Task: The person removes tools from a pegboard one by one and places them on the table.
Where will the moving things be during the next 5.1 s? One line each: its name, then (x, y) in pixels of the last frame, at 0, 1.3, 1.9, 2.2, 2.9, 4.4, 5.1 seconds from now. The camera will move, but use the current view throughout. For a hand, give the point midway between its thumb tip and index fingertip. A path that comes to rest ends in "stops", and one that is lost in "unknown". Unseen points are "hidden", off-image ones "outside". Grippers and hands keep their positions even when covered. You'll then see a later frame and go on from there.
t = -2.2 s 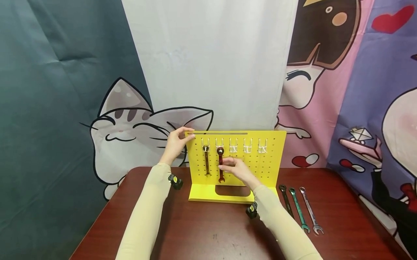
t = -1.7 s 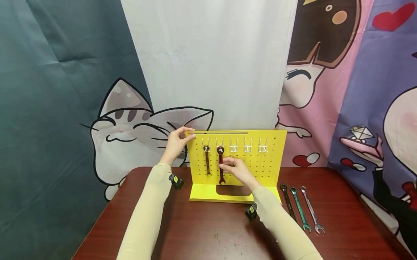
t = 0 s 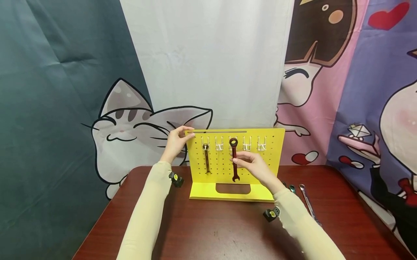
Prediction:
red wrench: (235, 160) (302, 151) (316, 158) (320, 165) (326, 184) (322, 204) (319, 205)
right hand: (233, 158) (301, 148) (317, 153) (321, 160) (322, 178) (319, 197) (316, 199)

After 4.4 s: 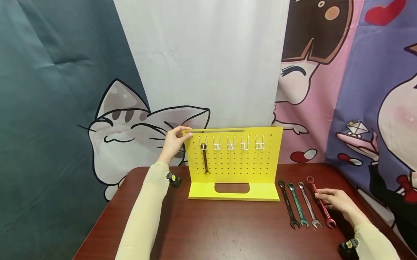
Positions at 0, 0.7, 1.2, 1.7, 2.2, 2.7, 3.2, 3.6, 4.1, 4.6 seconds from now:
right hand: (318, 195) (315, 197) (314, 197) (315, 199) (316, 201) (316, 201) (317, 199) (312, 188) (280, 174) (245, 165)

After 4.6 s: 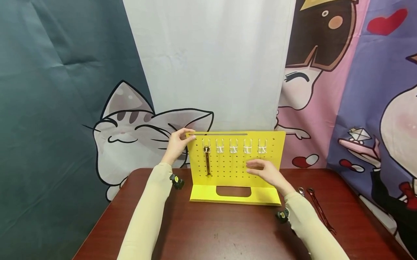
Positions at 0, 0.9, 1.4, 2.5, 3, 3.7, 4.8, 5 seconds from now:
gold wrench: (208, 162) (208, 162) (207, 163) (206, 164) (205, 167) (206, 168) (238, 153) (247, 149)
right hand: (247, 168) (215, 164) (207, 164) (204, 162) (204, 165) (203, 166) (237, 150) (246, 147)

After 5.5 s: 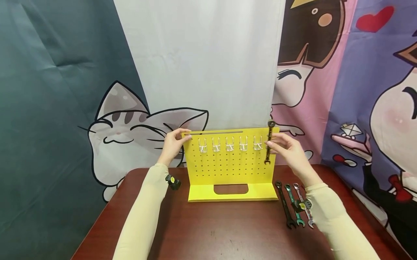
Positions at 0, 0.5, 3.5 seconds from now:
gold wrench: (269, 142) (313, 154) (325, 205)
right hand: (269, 140) (311, 152) (324, 205)

